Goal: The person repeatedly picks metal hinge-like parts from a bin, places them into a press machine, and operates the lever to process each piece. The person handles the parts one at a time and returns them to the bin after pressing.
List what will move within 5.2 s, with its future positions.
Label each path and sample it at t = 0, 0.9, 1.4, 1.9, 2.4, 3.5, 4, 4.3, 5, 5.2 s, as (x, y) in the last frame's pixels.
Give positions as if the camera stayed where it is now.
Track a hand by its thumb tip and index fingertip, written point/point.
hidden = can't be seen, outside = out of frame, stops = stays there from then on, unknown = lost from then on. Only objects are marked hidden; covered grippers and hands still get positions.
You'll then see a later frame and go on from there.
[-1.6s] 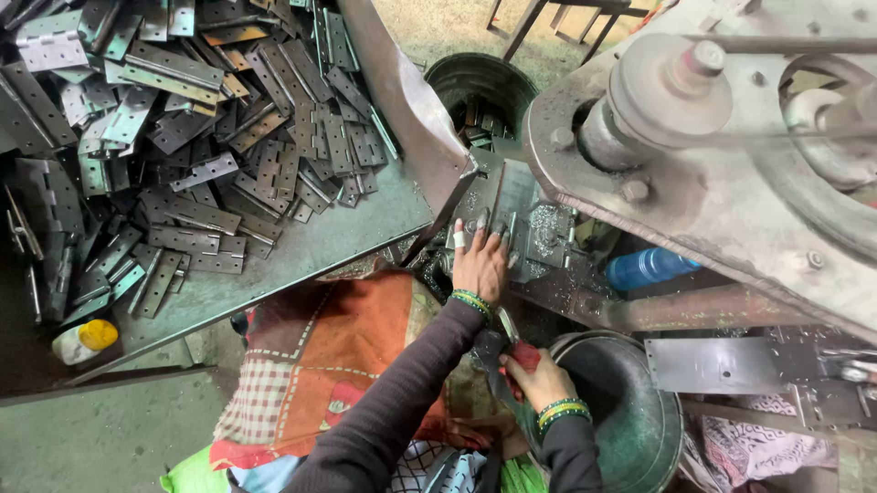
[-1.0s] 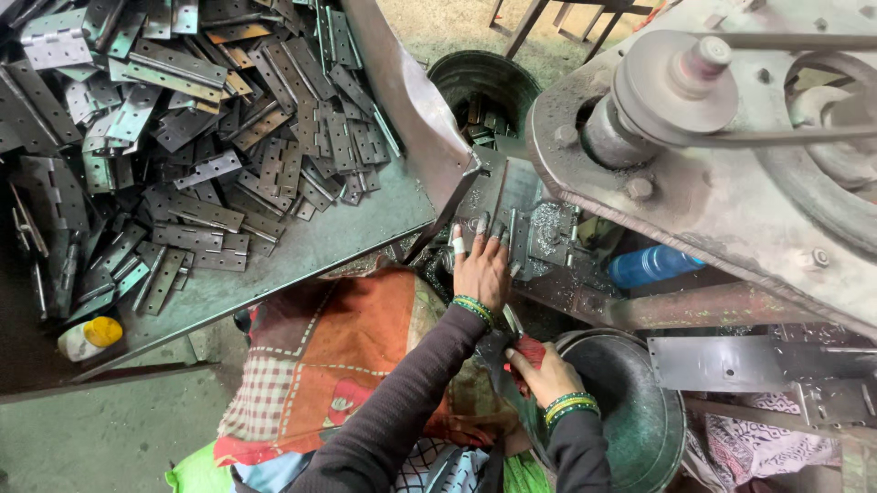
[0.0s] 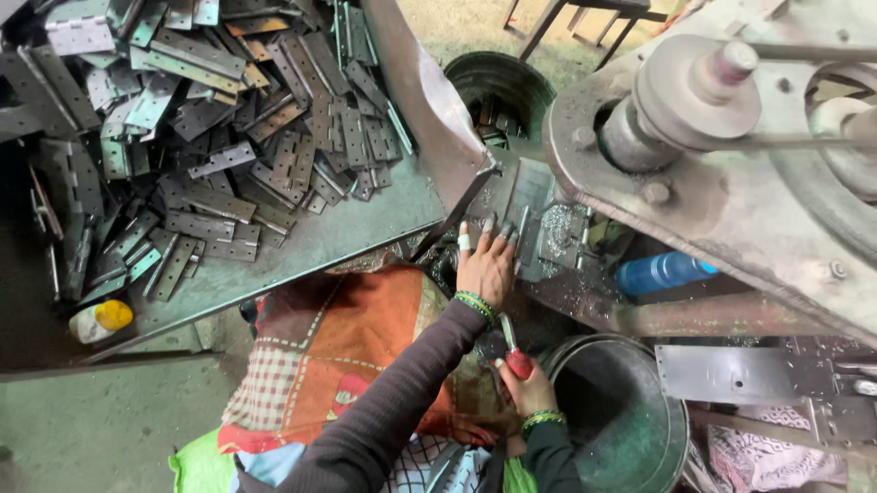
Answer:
steel butt hinge: (522, 233) (525, 225) (527, 216) (528, 206) (530, 196) (530, 193) (529, 195) (530, 195) (520, 262) (527, 261)
left hand: (507, 266)/(510, 243) (512, 254)/(514, 236) (512, 244)/(514, 225) (510, 236)/(516, 214) (517, 220)/(520, 201) (516, 226)/(519, 207) (517, 228)/(519, 210) (520, 221)/(521, 202) (498, 289)/(510, 266) (512, 276)/(520, 261)
right hand: (499, 362)/(517, 358) (514, 362)/(532, 370) (516, 359)/(534, 364) (506, 361)/(514, 364) (498, 360)/(517, 358) (500, 360)/(514, 358) (509, 360)/(523, 369) (496, 362)/(512, 361) (510, 361)/(530, 368) (506, 358)/(531, 358)

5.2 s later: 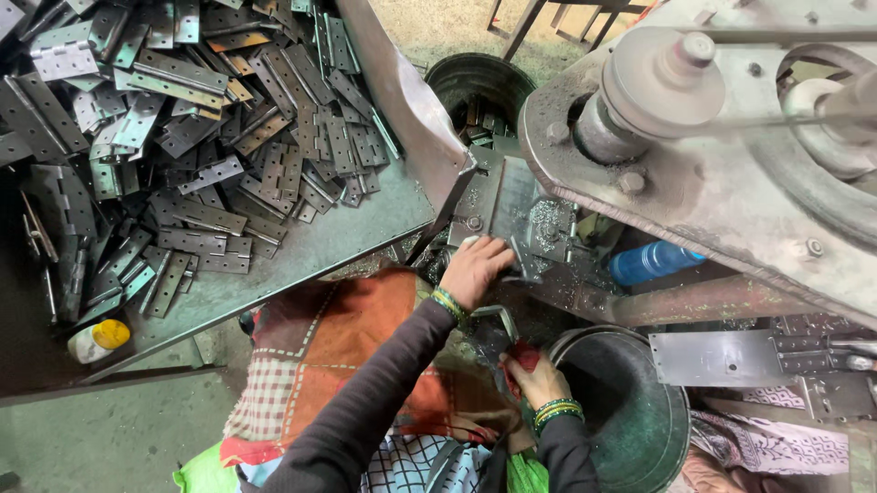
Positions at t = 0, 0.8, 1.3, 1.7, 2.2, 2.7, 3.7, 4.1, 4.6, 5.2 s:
steel butt hinge: (515, 257) (527, 264) (508, 239) (511, 236) (509, 235) (509, 231) (513, 220) stops
left hand: (502, 273)/(509, 258) (512, 271)/(519, 248) (505, 250)/(501, 232) (514, 277)/(503, 236) (508, 272)/(501, 243) (508, 264)/(502, 239) (501, 250)/(503, 224) (499, 248)/(503, 221) (497, 251)/(500, 227) (499, 255)/(502, 228)
right hand: (502, 355)/(528, 354) (503, 357)/(522, 358) (502, 356)/(522, 356) (506, 357)/(515, 369) (504, 356)/(520, 357) (498, 358)/(509, 366) (498, 357)/(516, 355) (508, 358)/(529, 360) (500, 359)/(514, 371) (497, 361)/(510, 374)

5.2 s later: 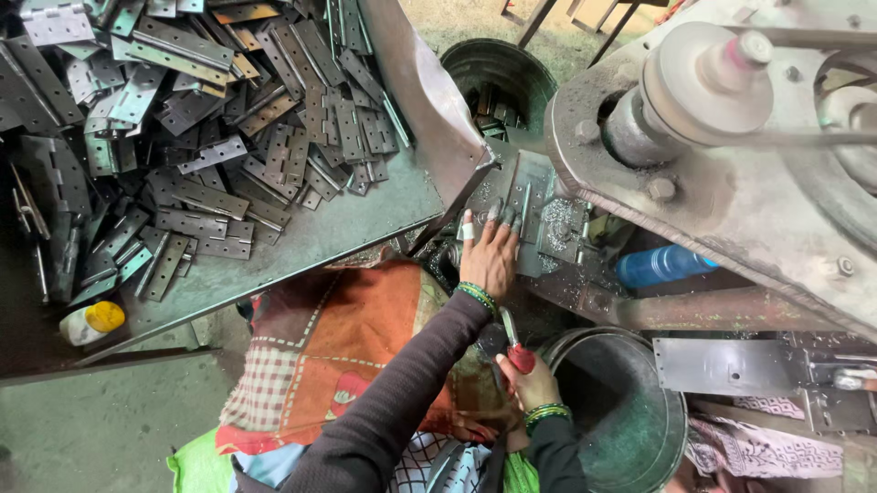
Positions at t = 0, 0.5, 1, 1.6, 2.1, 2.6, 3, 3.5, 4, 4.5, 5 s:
right hand: (500, 359)/(511, 373) (498, 358)/(513, 357) (502, 356)/(515, 361) (502, 351)/(508, 369) (503, 359)/(524, 359) (504, 357)/(513, 368) (496, 358)/(517, 358) (502, 356)/(521, 352) (519, 355)/(538, 360) (508, 357)/(517, 365) (498, 356)/(516, 356)

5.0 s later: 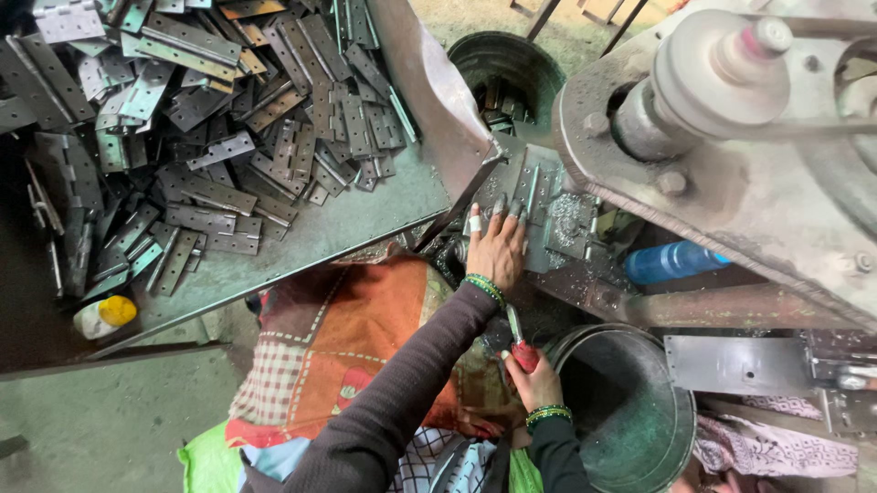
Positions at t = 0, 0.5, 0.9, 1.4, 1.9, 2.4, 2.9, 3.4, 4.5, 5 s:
steel butt hinge: (532, 194) (534, 196) (533, 196) (535, 194) (535, 195) (539, 182) (540, 171) hidden hidden hidden
left hand: (516, 246)/(520, 220) (520, 250)/(524, 223) (521, 247)/(523, 221) (518, 245)/(520, 217) (516, 247)/(520, 224) (527, 230)/(525, 211) (520, 240)/(525, 202) (435, 262)/(445, 240) (343, 217)/(330, 199) (346, 219)/(344, 195)
right hand: (505, 352)/(523, 352) (506, 351)/(526, 349) (523, 350)/(545, 354) (514, 351)/(524, 347) (505, 351)/(518, 346) (503, 351)/(520, 347) (515, 353)/(531, 360) stops

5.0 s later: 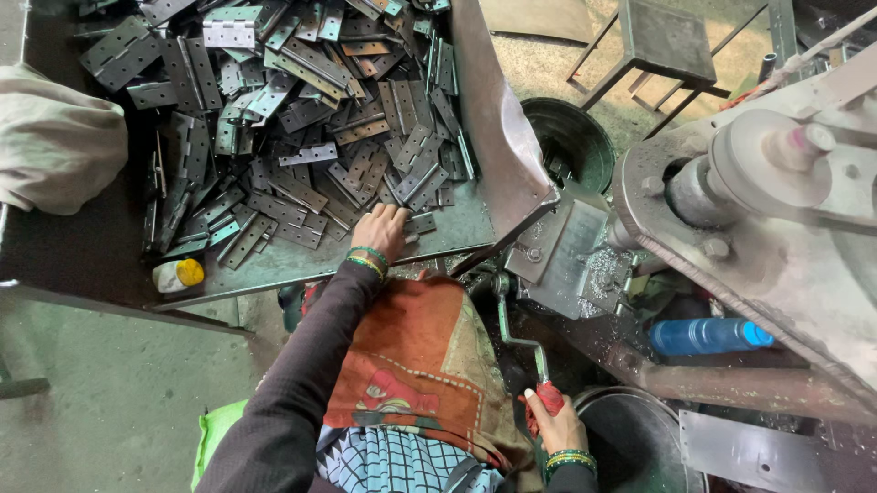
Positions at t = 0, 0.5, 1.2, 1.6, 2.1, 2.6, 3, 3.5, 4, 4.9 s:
steel butt hinge: (411, 226) (413, 232) (550, 282) (561, 288) (565, 269) (568, 268) (569, 269) (567, 268) (572, 259) (576, 248)
left hand: (400, 234)/(404, 211) (399, 229)/(403, 209) (546, 287)/(528, 271) (550, 298)/(546, 267) (553, 289)/(559, 266) (555, 294)/(560, 270) (556, 296)/(557, 272) (550, 298)/(557, 273) (553, 281)/(561, 262) (556, 269)/(565, 250)
right hand: (527, 390)/(545, 407) (527, 391)/(546, 407) (526, 392)/(550, 400) (524, 393)/(537, 404) (526, 393)/(544, 391) (536, 389)/(558, 394) (535, 391)/(548, 399) (523, 393)/(534, 393) (521, 388)/(541, 390) (541, 388)/(550, 400)

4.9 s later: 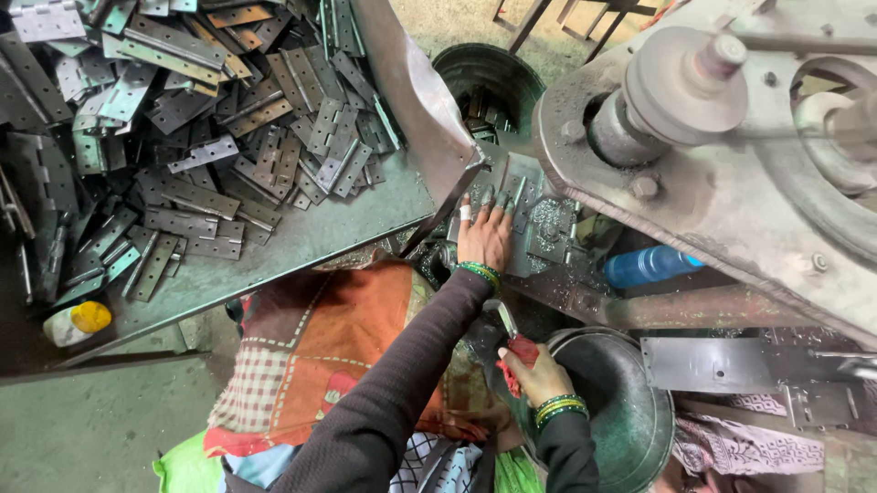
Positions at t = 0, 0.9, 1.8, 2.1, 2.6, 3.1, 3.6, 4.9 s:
red-handled metal lever: (517, 342) (502, 352) (507, 352) (512, 348) (512, 349) (512, 349) (519, 341) (518, 342)
steel butt hinge: (517, 204) (517, 201) (519, 190) (516, 210) (516, 211) (515, 212) (512, 232) (502, 234)
left hand: (500, 230)/(506, 208) (500, 232)/(505, 215) (505, 216)/(511, 196) (521, 269)/(503, 226) (483, 257)/(503, 217) (480, 266)/(503, 229) (524, 285)/(503, 230) (512, 262)/(498, 231)

